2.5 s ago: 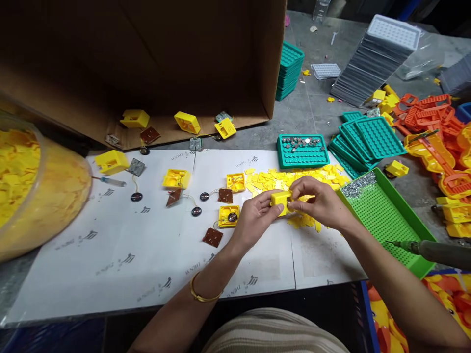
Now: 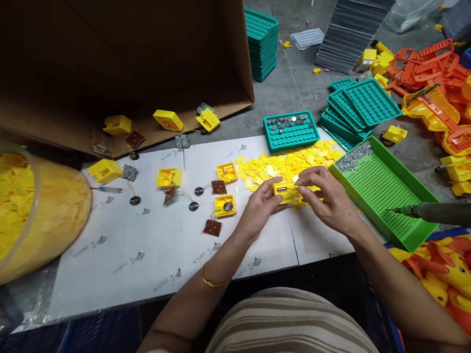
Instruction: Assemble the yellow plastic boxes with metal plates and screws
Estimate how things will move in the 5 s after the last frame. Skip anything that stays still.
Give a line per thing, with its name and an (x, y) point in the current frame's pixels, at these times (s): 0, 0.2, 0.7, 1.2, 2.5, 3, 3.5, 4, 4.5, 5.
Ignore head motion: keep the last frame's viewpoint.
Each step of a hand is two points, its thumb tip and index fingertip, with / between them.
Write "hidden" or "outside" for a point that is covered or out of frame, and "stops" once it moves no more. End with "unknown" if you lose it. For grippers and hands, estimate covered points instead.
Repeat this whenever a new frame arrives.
yellow plastic box: (286, 192) (286, 195) (288, 197) (290, 195) (289, 199) (324, 206) (332, 209) (329, 205) (327, 204) (325, 202)
grey electric screwdriver: (443, 213) (443, 213) (443, 213) (443, 213) (443, 213) outside outside outside outside outside
flat yellow battery cover: (297, 180) (289, 190) (286, 189) (293, 189) (289, 195) (325, 204) (333, 207) (330, 202) (328, 202) (326, 199)
left hand: (285, 195)/(283, 180) (286, 197)/(286, 181) (288, 193)/(291, 185) (280, 187)/(283, 181) (283, 190)/(289, 187) (328, 202)/(326, 197) (338, 204)/(333, 199) (334, 201)/(331, 197) (331, 199)/(328, 195) (329, 199)/(327, 194)
right hand: (300, 190)/(295, 190) (295, 193)/(290, 193) (289, 195)/(285, 196) (301, 200)/(295, 190) unknown

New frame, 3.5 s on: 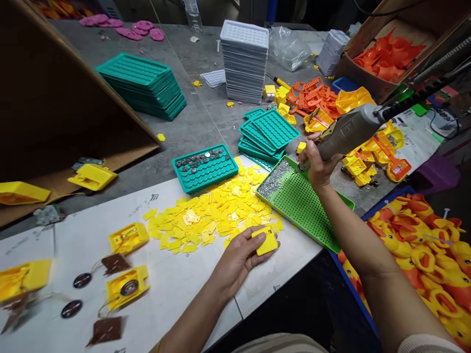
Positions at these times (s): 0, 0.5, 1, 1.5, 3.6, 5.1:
yellow plastic box: (127, 287) (127, 287) (127, 287) (127, 287) (132, 289) (176, 299)
brown and grey circuit plate: (106, 329) (106, 329) (106, 329) (106, 329) (106, 329) (206, 301)
small round black speaker: (129, 288) (129, 288) (129, 288) (129, 288) (132, 290) (232, 275)
grey electric screwdriver: (346, 134) (344, 137) (345, 137) (363, 161) hidden (328, 254)
left hand: (267, 235)/(266, 227) (263, 233)/(264, 225) (261, 231)/(263, 224) (260, 231)/(261, 224) (122, 300)/(128, 276) (172, 292)/(187, 276)
right hand: (310, 139)/(309, 140) (308, 142)/(307, 145) (308, 144)/(308, 144) (323, 165)/(322, 159) (162, 318)/(146, 308) (247, 281)/(239, 290)

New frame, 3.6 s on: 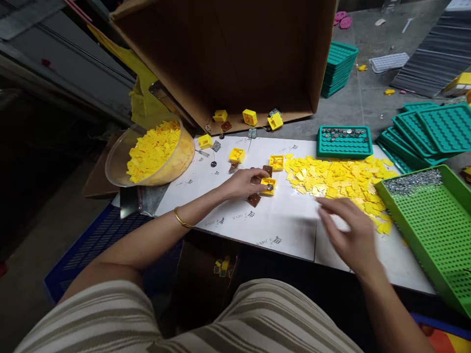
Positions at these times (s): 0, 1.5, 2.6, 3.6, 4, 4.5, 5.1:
yellow plastic box: (268, 186) (287, 208) (309, 211) (306, 218) (306, 220) (305, 228) (305, 235)
brown and grey circuit plate: (254, 199) (296, 224) (316, 200) (318, 207) (321, 210) (321, 216) (324, 216)
small round black speaker: (270, 186) (322, 224) (324, 218) (311, 223) (310, 226) (307, 234) (306, 241)
left hand: (270, 186)/(270, 179) (294, 200)/(296, 201) (305, 212)/(309, 206) (306, 225)/(315, 210) (318, 233)/(314, 214) (316, 228)/(315, 225) (315, 234)/(321, 236)
right hand: (296, 205)/(291, 194) (332, 237)/(324, 236) (322, 223)/(323, 218) (310, 228)/(312, 229) (331, 222)/(330, 206) (324, 220)/(321, 213) (325, 219)/(325, 216)

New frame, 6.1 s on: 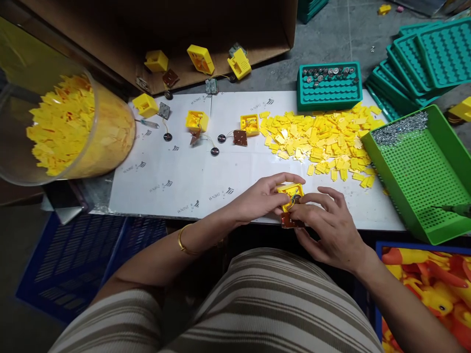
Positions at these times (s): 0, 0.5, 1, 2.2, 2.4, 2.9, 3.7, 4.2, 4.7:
yellow plastic box: (291, 196) (293, 200) (292, 203) (295, 208) (292, 208) (294, 202) (338, 198) stops
brown and grey circuit plate: (291, 220) (295, 214) (293, 209) (295, 211) (292, 209) (293, 202) (339, 199) stops
grey electric screwdriver: (464, 209) (464, 209) (464, 209) (464, 209) (464, 209) (464, 209) hidden outside outside
left hand: (292, 201)/(305, 184) (299, 205)/(310, 190) (294, 208)/(309, 191) (293, 221)/(311, 191) (293, 220)/(312, 191) (303, 202)/(306, 186) (349, 199)/(341, 191) stops
right hand: (298, 225)/(292, 220) (304, 219)/(297, 210) (304, 216)/(299, 210) (305, 210)/(299, 207) (300, 207)/(298, 207) (314, 204)/(308, 194) outside outside outside

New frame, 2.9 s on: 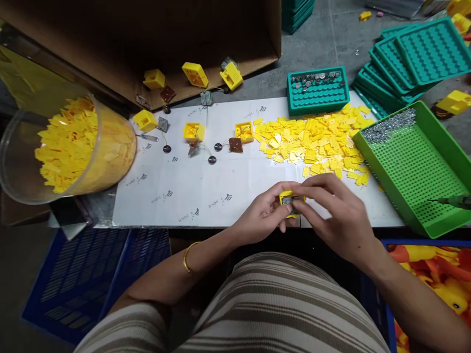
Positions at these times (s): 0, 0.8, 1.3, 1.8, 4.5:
yellow plastic box: (289, 204) (334, 198) (333, 199) (334, 198) (307, 180)
brown and grey circuit plate: (288, 204) (335, 198) (334, 199) (334, 198) hidden
grey electric screwdriver: (460, 202) hidden outside outside outside
left hand: (298, 204)/(301, 188) (344, 198)/(337, 191) (345, 197)/(336, 191) (345, 197)/(337, 191) (301, 183)/(319, 172)
right hand: (308, 205)/(302, 196) outside outside outside unknown

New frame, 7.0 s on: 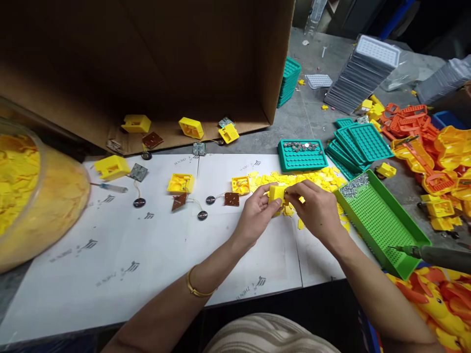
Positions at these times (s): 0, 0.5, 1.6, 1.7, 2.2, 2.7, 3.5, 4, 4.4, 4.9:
yellow plastic box: (276, 195) (280, 198) (276, 196) (276, 196) (274, 199) (283, 206) (289, 204) (296, 209) (284, 201) (286, 207)
silver button battery: hidden hidden hidden (301, 158) (282, 195) (291, 204) (294, 199) (298, 204) (281, 198) (284, 203)
left hand: (285, 198)/(280, 187) (287, 204)/(282, 191) (276, 193)/(277, 190) (276, 193)/(278, 191) (280, 195)/(283, 192) (291, 205)/(291, 196) (289, 201)/(293, 193) (299, 214)/(295, 199) (291, 207)/(285, 183) (293, 212)/(289, 195)
right hand: (288, 193)/(287, 196) (292, 200)/(290, 203) (300, 156)/(298, 154) (300, 160)/(297, 155) (286, 197)/(282, 196) (289, 205)/(292, 200) (296, 214)/(294, 204) (305, 214)/(301, 210) (303, 231)/(300, 226) (304, 236)/(300, 233)

